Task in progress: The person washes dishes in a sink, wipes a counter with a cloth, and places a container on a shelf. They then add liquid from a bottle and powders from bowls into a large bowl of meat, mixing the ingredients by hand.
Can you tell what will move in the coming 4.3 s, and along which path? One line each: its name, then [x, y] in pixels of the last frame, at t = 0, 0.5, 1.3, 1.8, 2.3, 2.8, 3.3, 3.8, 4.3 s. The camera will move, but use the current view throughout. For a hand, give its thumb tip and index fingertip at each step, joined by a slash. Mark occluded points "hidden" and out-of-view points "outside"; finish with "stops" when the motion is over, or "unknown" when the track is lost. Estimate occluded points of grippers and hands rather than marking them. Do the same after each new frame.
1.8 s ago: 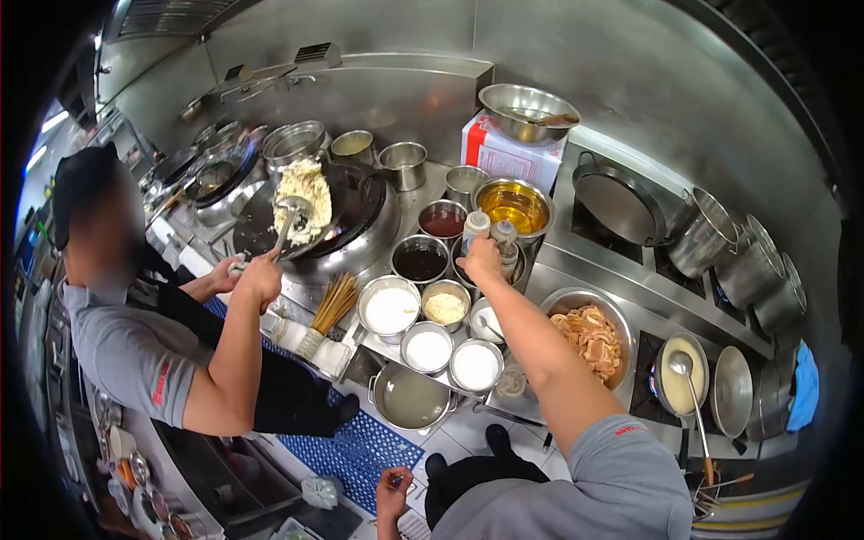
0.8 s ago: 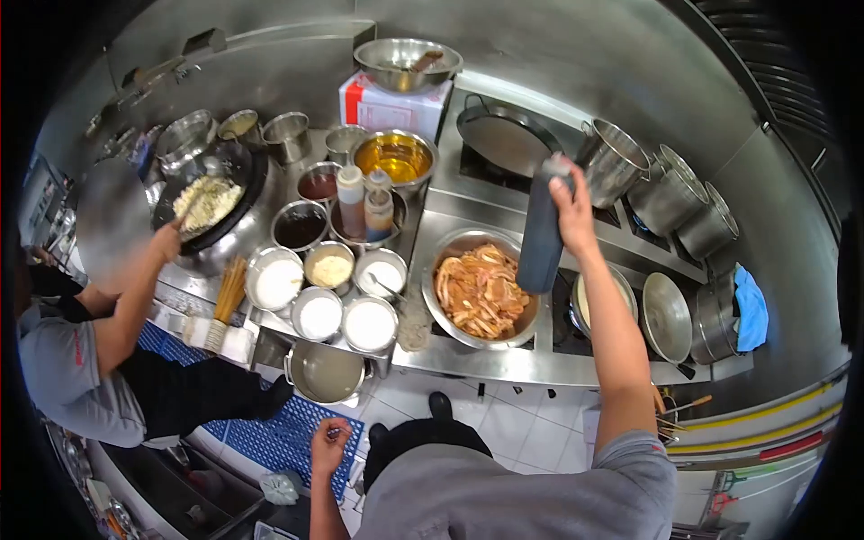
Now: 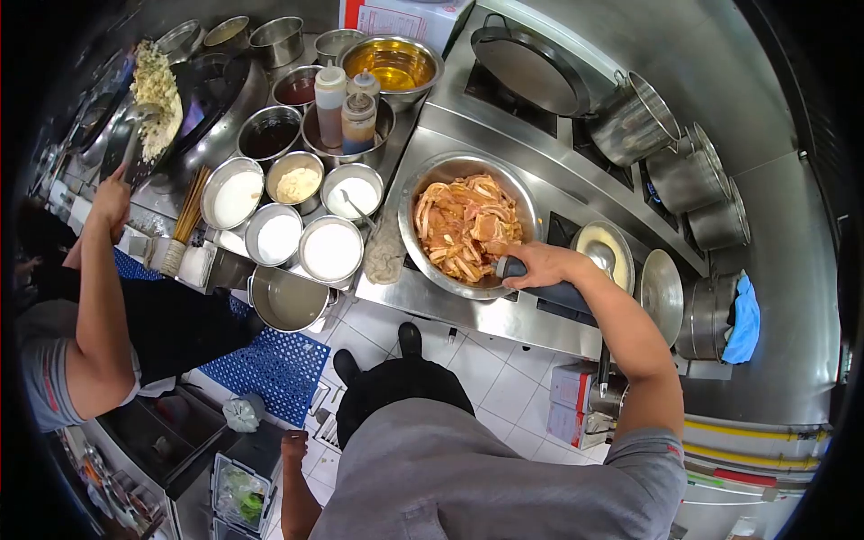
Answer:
squeeze bottle of dark sauce: [547, 282] [522, 246] [561, 229] [569, 226] [538, 183] [504, 194] [518, 246] [566, 264] [572, 206]
left hand: [305, 433]/[304, 434] [314, 436]/[312, 437] [317, 433]/[315, 434] [310, 425]/[307, 425] [329, 446]/[325, 448] [320, 442]/[317, 443] [316, 439]/[313, 439] [319, 435]/[316, 435] [327, 440]/[324, 442]
right hand: [508, 286]/[502, 256] [485, 261]/[484, 232] [522, 240]/[522, 213] [537, 233]/[536, 206] [502, 198]/[499, 173] [470, 216]/[462, 186] [483, 275]/[468, 244] [537, 286]/[529, 258] [538, 223]/[539, 200]

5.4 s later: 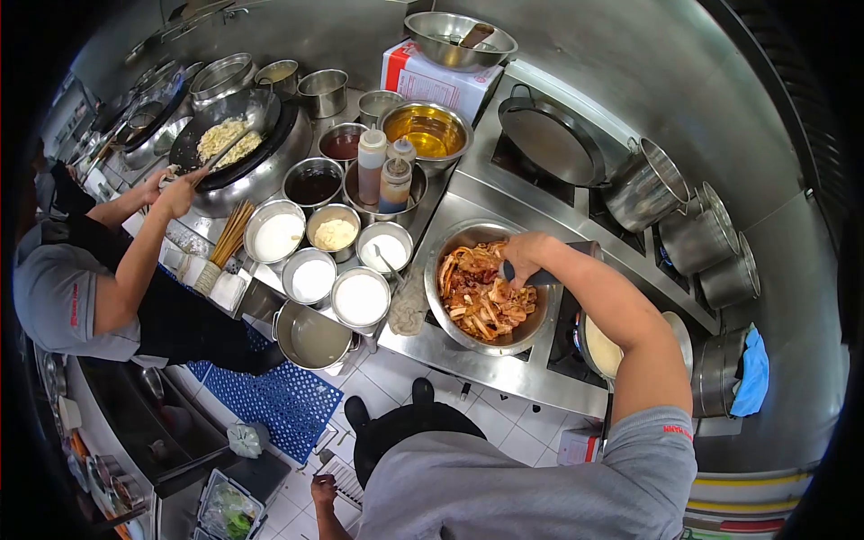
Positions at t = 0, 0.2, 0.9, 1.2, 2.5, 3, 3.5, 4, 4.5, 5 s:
squeeze bottle of dark sauce: [548, 266] [565, 264] [572, 301] [563, 318] [577, 297] [580, 321] [581, 305] [546, 322] [555, 285] [582, 338]
left hand: [332, 475]/[329, 476] [334, 476]/[331, 477] [329, 471]/[326, 472] [321, 470]/[318, 470] [322, 474]/[321, 475] [344, 465]/[340, 465] [367, 486]/[365, 486] [394, 493]/[389, 492] [402, 520]/[396, 518] [413, 520]/[405, 517]
right hand: [517, 290]/[520, 266] [533, 282]/[537, 258] [543, 319]/[545, 296] [531, 338]/[533, 312] [548, 304]/[548, 278] [554, 337]/[551, 311] [558, 318]/[552, 290] [521, 346]/[514, 315] [530, 298]/[527, 268] [566, 312]/[574, 284]

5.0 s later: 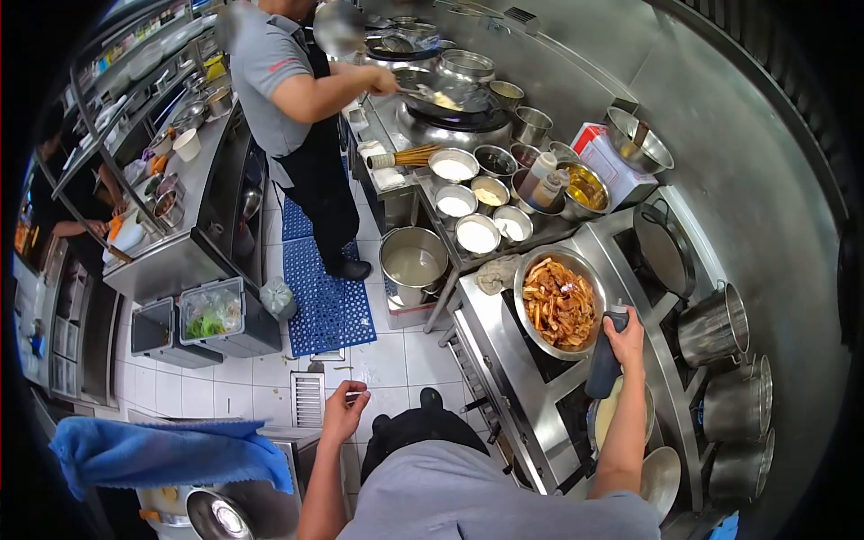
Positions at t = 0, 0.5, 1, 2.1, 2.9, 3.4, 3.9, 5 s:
squeeze bottle of dark sauce: [606, 355] [563, 293] [544, 153] [529, 178] stops
small metal spoon: [508, 235] [508, 235] [508, 235] [508, 238] [495, 203] [493, 209] [546, 240] [490, 208]
left hand: [367, 393]/[363, 388] [365, 416]/[361, 407] [337, 398]/[333, 395] [337, 276]/[335, 277] [328, 267]/[324, 268] [315, 280]/[312, 281] [329, 270]/[327, 270] [314, 286]/[311, 285]
right hand: [607, 320]/[623, 308] [582, 264]/[604, 251] [544, 130]/[567, 127] [513, 243]/[521, 235] [506, 193]/[506, 196] [513, 204]/[508, 205] [572, 254]/[566, 250] [505, 201]/[502, 202]

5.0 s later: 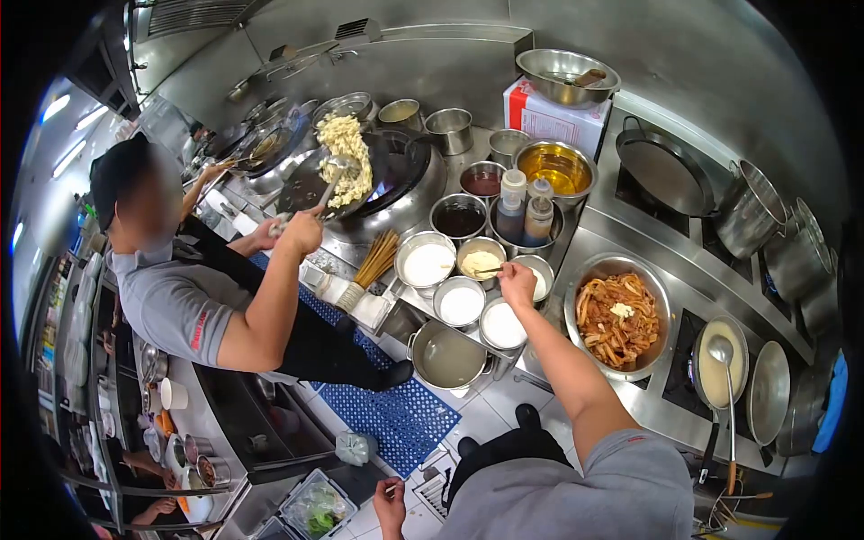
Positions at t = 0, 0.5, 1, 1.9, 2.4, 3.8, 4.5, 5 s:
small metal spoon: [490, 270] [518, 272] [638, 316] [494, 267] [533, 252] [503, 292] [545, 319] [629, 319]
left hand: [401, 482]/[398, 481] [396, 470]/[392, 470] [404, 457]/[401, 455] [414, 481]/[410, 480] [444, 453]/[439, 452] [386, 476]/[386, 479] [393, 444]/[393, 443] [396, 439]/[397, 437]
right hand: [506, 265]/[503, 266] [540, 268]/[531, 268] [667, 326]/[662, 321] [504, 260]/[503, 263] [552, 254]/[544, 257] [536, 297]/[533, 296] [583, 327]/[573, 325] [647, 335]/[648, 329]

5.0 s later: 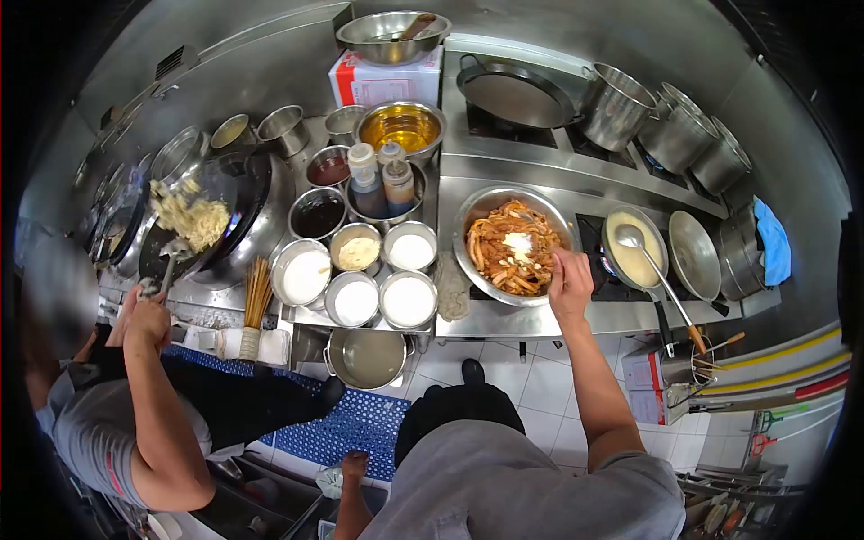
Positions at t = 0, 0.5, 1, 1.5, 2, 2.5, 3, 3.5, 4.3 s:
small metal spoon: [535, 247] [413, 255] hidden hidden hidden hidden hidden hidden hidden
large steel bowl of meat: [514, 246] [514, 246] [514, 246] [515, 246] [588, 315] [673, 410] [698, 492] [714, 495] outside
left hand: [366, 456]/[366, 453] [391, 434]/[385, 432] [499, 219]/[490, 213] [496, 175]/[498, 194] unknown
right hand: [557, 253]/[556, 247] [423, 265]/[423, 258] [527, 330]/[528, 326] [532, 293]/[535, 299] unknown

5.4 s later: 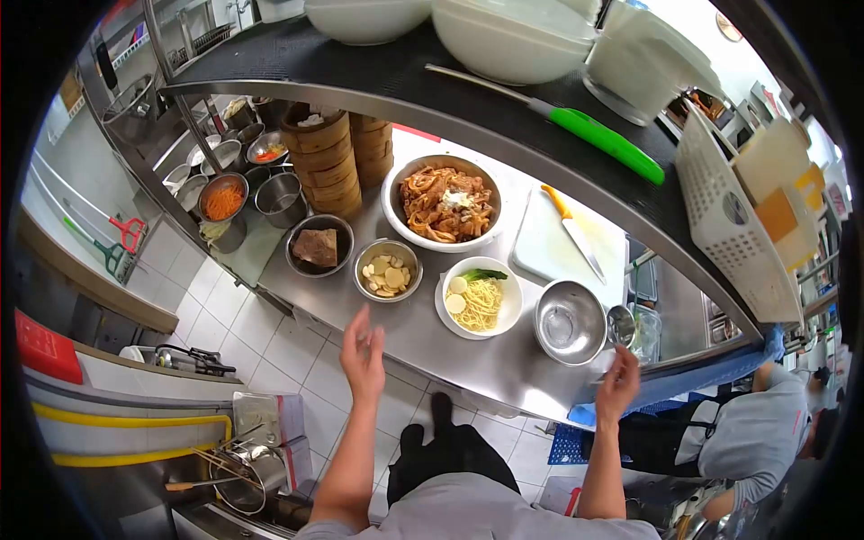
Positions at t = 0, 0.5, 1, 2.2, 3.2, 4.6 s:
long blue towel: [682, 382] [699, 369] [652, 343] [632, 290] [639, 287] [639, 287]
small blue cloth: [476, 188] [476, 188] [476, 188] [476, 188] [486, 181] [508, 182]
left hand: [381, 330]/[365, 310] [631, 418]/[640, 397] [677, 367]/[672, 366] [628, 269]/[612, 280] [500, 175]/[493, 182] [492, 196]/[497, 212]
right hand: [618, 359]/[619, 349] [688, 375]/[702, 369] [677, 364]/[675, 357] [698, 225]/[690, 228] [543, 128]/[539, 130] [428, 170]/[411, 172]

